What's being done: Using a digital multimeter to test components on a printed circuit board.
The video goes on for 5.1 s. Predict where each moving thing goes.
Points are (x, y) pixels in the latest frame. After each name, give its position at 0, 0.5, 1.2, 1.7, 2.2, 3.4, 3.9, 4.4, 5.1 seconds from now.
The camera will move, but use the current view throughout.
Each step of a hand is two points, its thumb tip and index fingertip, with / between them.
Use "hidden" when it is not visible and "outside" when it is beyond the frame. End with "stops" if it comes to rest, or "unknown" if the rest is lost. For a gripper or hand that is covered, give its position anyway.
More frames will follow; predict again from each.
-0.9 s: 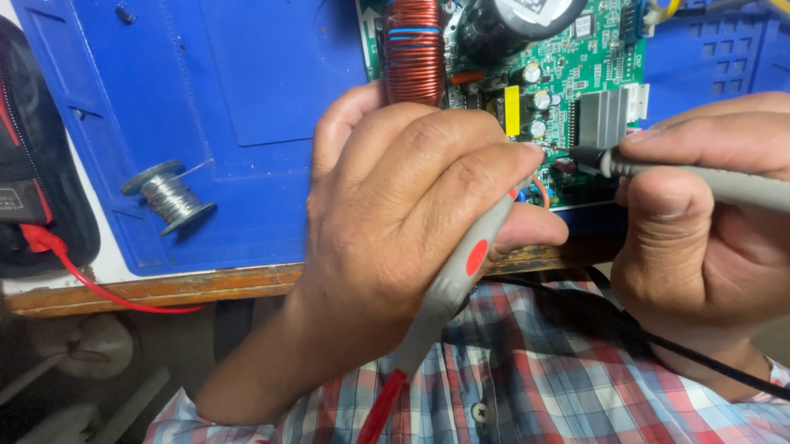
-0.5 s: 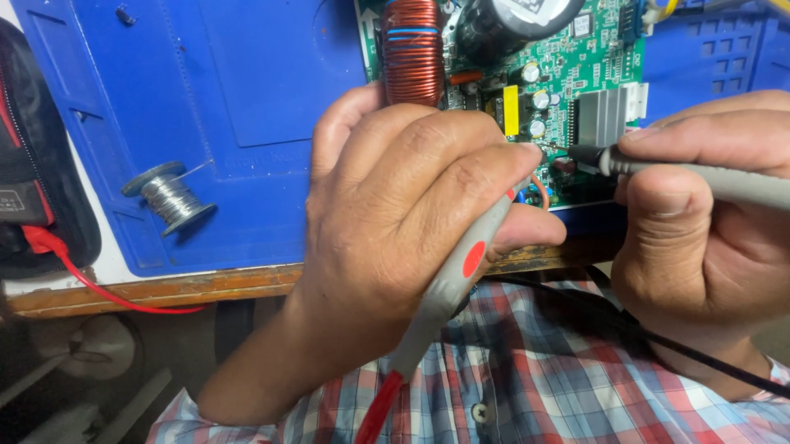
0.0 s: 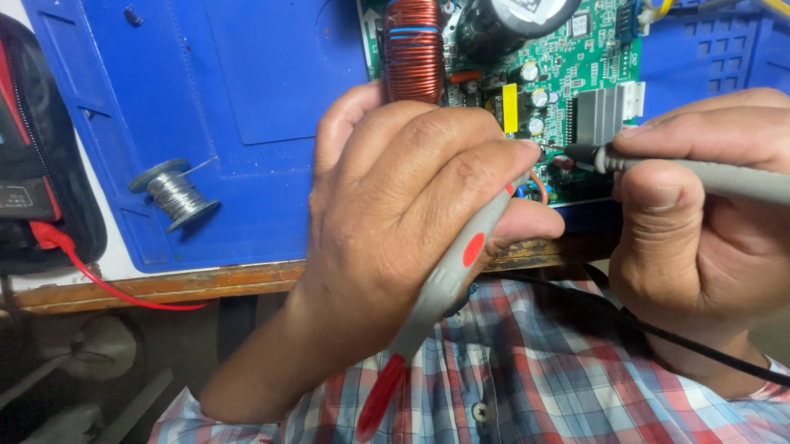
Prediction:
grey multimeter probe with red lead: (454, 266) (457, 259) (488, 229) (536, 167) (478, 222) (465, 248) (469, 240) (475, 233) (486, 219)
grey multimeter probe with black lead: (713, 176) (719, 174) (688, 157) (707, 154) (729, 151) (721, 245) (724, 195) (725, 197) (714, 191)
left hand: (563, 217)/(527, 158) (564, 224)/(531, 153) (569, 218)/(536, 160) (530, 161)/(535, 121) (573, 221)/(547, 154) (591, 223)/(547, 150) (584, 214)/(540, 144) (592, 208)/(545, 140) (590, 205)/(539, 142)
right hand: (666, 168)/(639, 137) (656, 156)/(641, 135) (661, 140)/(632, 127) (189, 115)/(224, 97) (673, 135)/(644, 123) (667, 226)/(650, 177) (683, 188)/(653, 147) (681, 187)/(653, 150) (672, 178)/(640, 148)

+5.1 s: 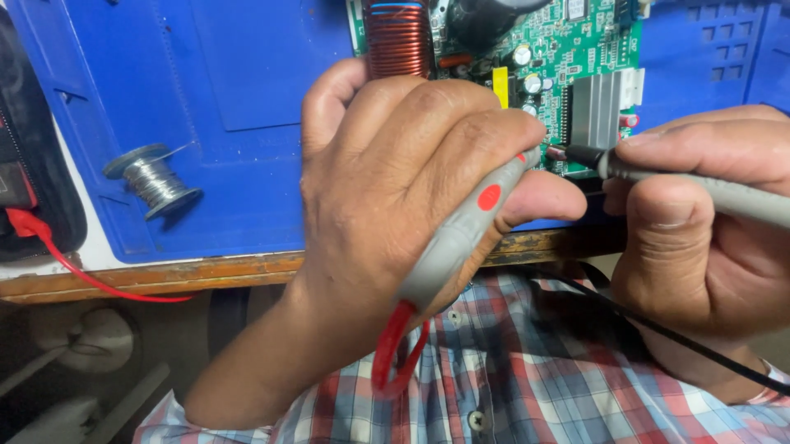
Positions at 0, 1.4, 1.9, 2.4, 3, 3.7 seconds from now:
grey multimeter probe with red lead: (470, 221) hidden (461, 199) (554, 109) (561, 109) (570, 98)
grey multimeter probe with black lead: (713, 194) hidden (734, 204) (752, 227) (768, 244) (754, 237)
left hand: (579, 209)/(528, 139) (467, 146)/(462, 188) (585, 246)/(529, 166) (629, 111)/(525, 149) (615, 131)/(532, 134) (607, 131)/(529, 132)

